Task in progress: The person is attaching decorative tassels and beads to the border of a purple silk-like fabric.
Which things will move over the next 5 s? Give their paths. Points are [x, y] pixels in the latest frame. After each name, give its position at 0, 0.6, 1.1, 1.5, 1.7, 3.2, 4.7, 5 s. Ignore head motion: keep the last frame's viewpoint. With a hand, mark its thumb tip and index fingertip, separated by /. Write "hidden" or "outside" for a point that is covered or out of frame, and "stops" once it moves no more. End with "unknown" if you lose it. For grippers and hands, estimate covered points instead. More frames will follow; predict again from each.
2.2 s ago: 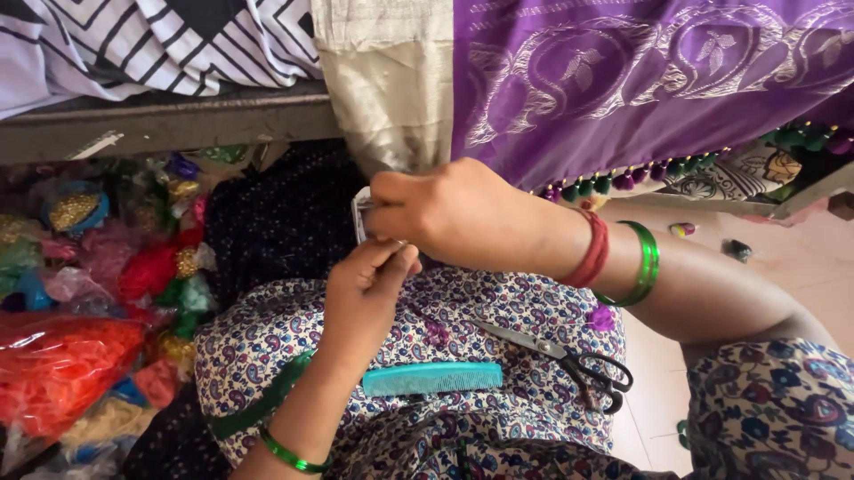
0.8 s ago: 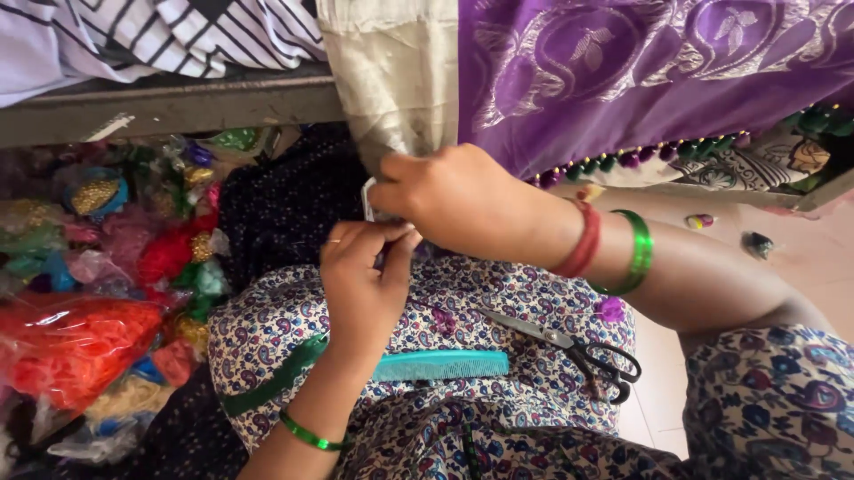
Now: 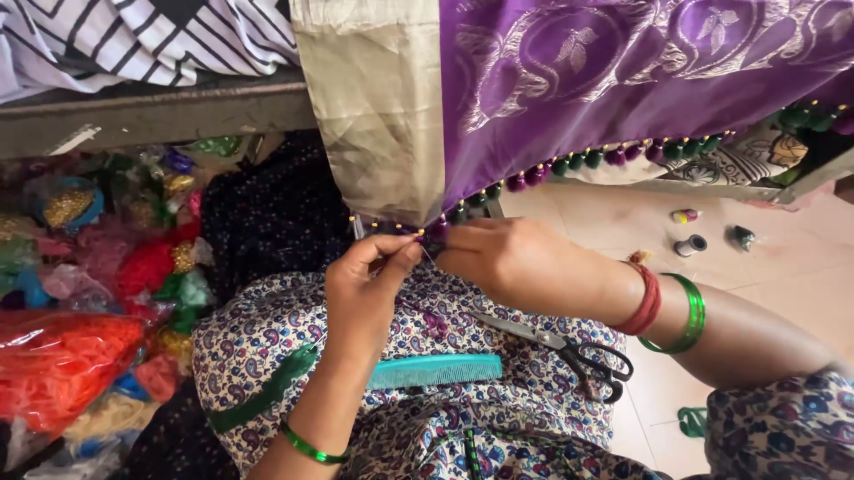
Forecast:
purple saree with gold border and tassels: [550, 80] [545, 83] [550, 87] [528, 94] [530, 93] [544, 86] [544, 98] [540, 100]
bundle of purple silk thread: [435, 233] [387, 253] [407, 257] [394, 257] [388, 257] hidden hidden hidden
left hand: [417, 250]/[417, 240] [402, 242]/[399, 233] [431, 244]/[423, 237] [405, 229]/[404, 235] [427, 249]/[418, 244] [432, 251]/[423, 251] [431, 257]/[432, 259] [435, 278]/[437, 264]
right hand: [476, 270]/[448, 262] [409, 229]/[392, 223] [443, 236]/[438, 233] [437, 236]/[435, 234] [435, 236]/[433, 235] [433, 235]/[435, 227] [450, 264]/[444, 248] [458, 226]/[453, 225]

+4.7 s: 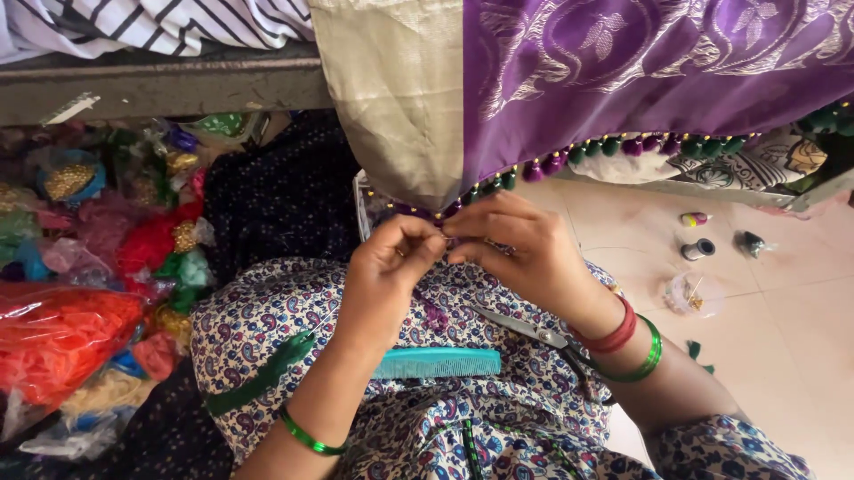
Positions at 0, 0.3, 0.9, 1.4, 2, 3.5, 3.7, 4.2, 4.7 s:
black-handled scissors: [554, 341] [554, 341] [554, 341] [554, 341] [554, 341] [554, 341] [554, 341] [574, 345] [585, 347]
bundle of purple silk thread: hidden hidden hidden [428, 244] hidden [415, 245] [448, 242] [422, 213] [422, 213]
left hand: [440, 242]/[441, 244] [443, 263]/[446, 249] [426, 234]/[446, 197] [419, 216]/[415, 220] [443, 229]/[442, 217] [461, 243]/[452, 240] [434, 216]/[423, 220] [425, 242]/[420, 238] [425, 248]/[427, 241]
right hand: [460, 249]/[454, 232] [470, 210]/[465, 209] [462, 242]/[462, 234] [484, 242]/[448, 232] [470, 239]/[462, 231] [476, 231]/[473, 229] [502, 211]/[501, 205] [479, 244]/[475, 242] [510, 331]/[503, 325]

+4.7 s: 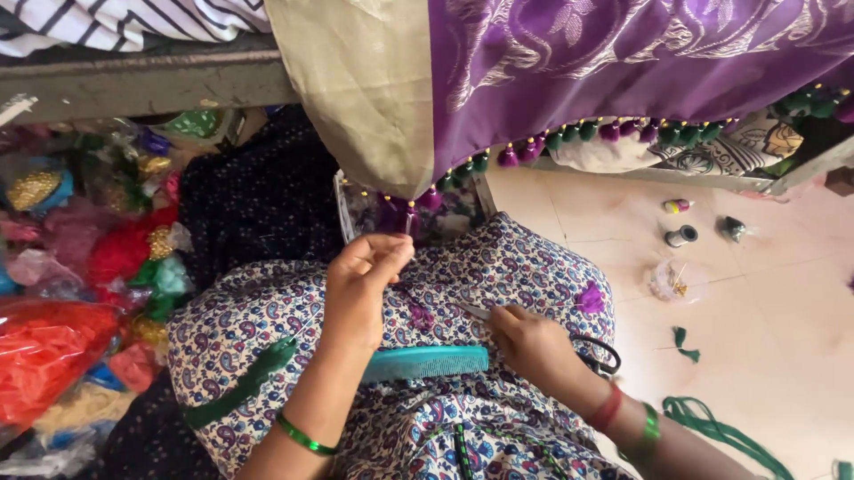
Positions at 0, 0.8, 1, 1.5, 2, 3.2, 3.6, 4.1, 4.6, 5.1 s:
purple saree with gold border and tassels: [538, 64] [521, 126] [465, 144] [446, 126] [511, 74] [514, 85] [473, 150] stops
black-handled scissors: [571, 344] [576, 347] [558, 341] [506, 283] [537, 278] [512, 219] [507, 222] [515, 372] [522, 376] [529, 380]
bundle of purple silk thread: [392, 220] [392, 220] hidden hidden hidden [412, 232] [402, 236] [368, 249] [357, 282] [379, 266]
left hand: [407, 250]/[409, 244] [403, 235]/[395, 234] [395, 220]/[388, 218] [375, 225]/[372, 231] [401, 194]/[405, 185] [417, 212]/[427, 213] [409, 214]/[420, 218] [375, 224]/[384, 223] [378, 224]/[401, 215] [385, 205]/[410, 200]
right hand: [497, 330]/[490, 325] [603, 384]/[601, 348] [579, 382]/[579, 358] [543, 342]/[544, 333] [553, 336]/[565, 322] [543, 281]/[564, 237] [535, 279]/[565, 245] [556, 387]/[551, 370] [381, 326]/[371, 293] [387, 372]/[367, 355]

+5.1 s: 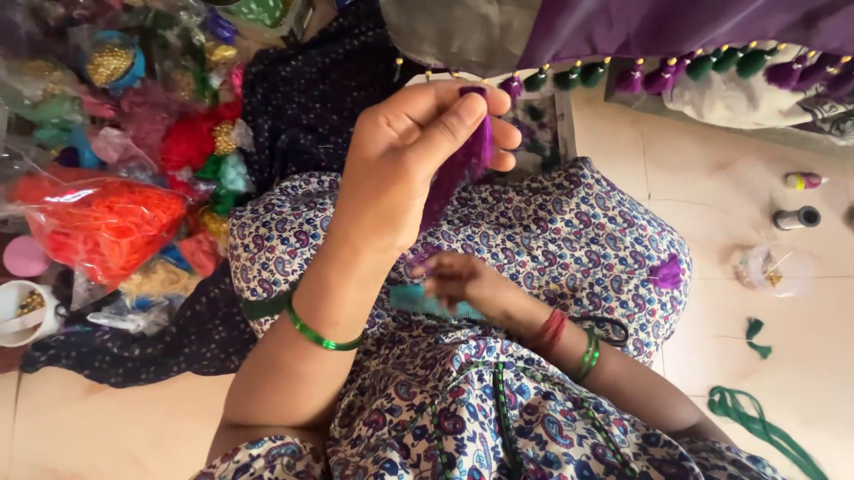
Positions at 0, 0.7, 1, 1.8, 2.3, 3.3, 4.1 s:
turquoise comb: [434, 301] [434, 301] [434, 301] [434, 301] [434, 301] [434, 301] [553, 310]
bundle of purple silk thread: [464, 160] [405, 274] [406, 275] [487, 125] [816, 186] hidden [521, 176]
left hand: [469, 101]/[498, 101] [368, 311]/[382, 313] [371, 313]/[385, 314] [543, 205]/[544, 140] [433, 212]/[440, 201] [545, 220]/[553, 205] [630, 265]/[651, 258]
right hand: [428, 297]/[410, 277] [491, 219]/[500, 220] [446, 227]/[438, 222] [555, 189]/[552, 177] outside [552, 202]/[565, 196] [580, 311]/[573, 295]

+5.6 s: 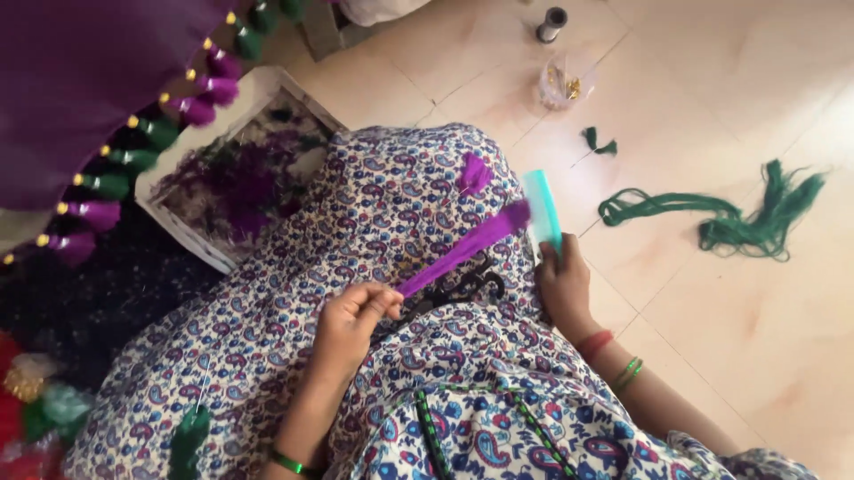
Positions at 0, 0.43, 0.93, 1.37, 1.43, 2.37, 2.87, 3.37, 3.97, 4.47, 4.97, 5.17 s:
purple saree with gold border and tassels: [87, 73] [87, 73] [87, 73] [87, 73] [87, 73] [87, 73] [97, 89] outside outside outside outside outside
turquoise comb: [543, 220] [542, 218] [422, 330] [294, 367] stops
bundle of purple silk thread: [464, 249] [452, 251] [123, 416] [239, 349] [239, 342] [429, 158] [487, 101] [270, 279] hidden hidden hidden hidden
thin sewing needle: hidden hidden [293, 286] [225, 279] [222, 278] hidden hidden hidden hidden hidden hidden hidden
left hand: [389, 297]/[397, 298] [363, 287]/[374, 289] [298, 306]/[289, 285] [244, 299]/[241, 276] [239, 296]/[235, 275] [275, 315]/[290, 310] [134, 228]/[133, 218] [150, 246]/[155, 246] [220, 296]/[210, 292] [215, 303]/[209, 301] [212, 308]/[211, 304] [210, 312]/[212, 306]
right hand: [544, 246]/[551, 246] [556, 251]/[561, 245] [459, 292]/[437, 273] [224, 262]/[206, 260] [219, 252]/[200, 252] unknown

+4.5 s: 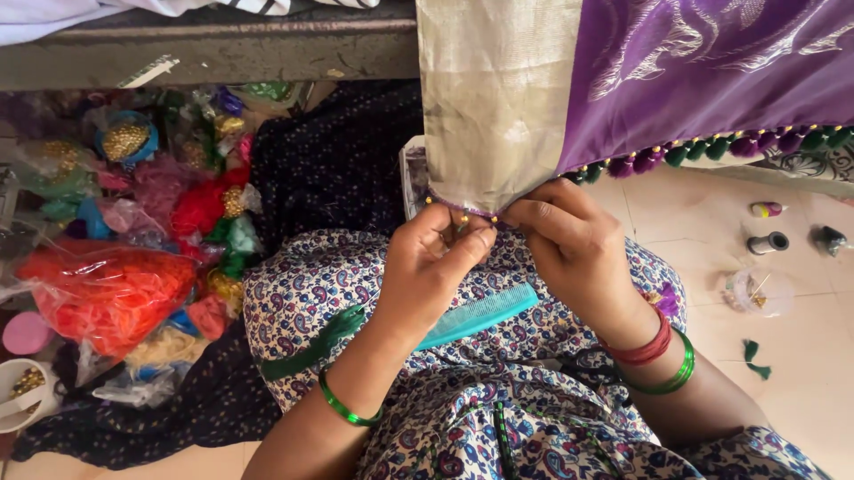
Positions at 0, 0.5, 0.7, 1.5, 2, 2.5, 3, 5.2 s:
purple saree with gold border and tassels: [643, 73] [643, 75] [646, 76] [639, 78] [666, 60] [761, 6] [739, 13] [649, 62]
bundle of purple silk thread: hidden hidden hidden hidden hidden [493, 235] [542, 230] [691, 226]
left hand: [488, 236]/[485, 231] [489, 238]/[488, 235] [489, 239]/[489, 236] [489, 239]/[490, 233] [496, 238]/[491, 228] [491, 211]/[495, 175] [515, 221]/[530, 212] [492, 215]/[501, 197]
right hand: [534, 223]/[510, 209] [531, 226]/[511, 212] [532, 226]/[510, 213] [529, 224]/[510, 210] [516, 238]/[507, 218] [545, 232]/[534, 227] [570, 209]/[568, 200] unknown

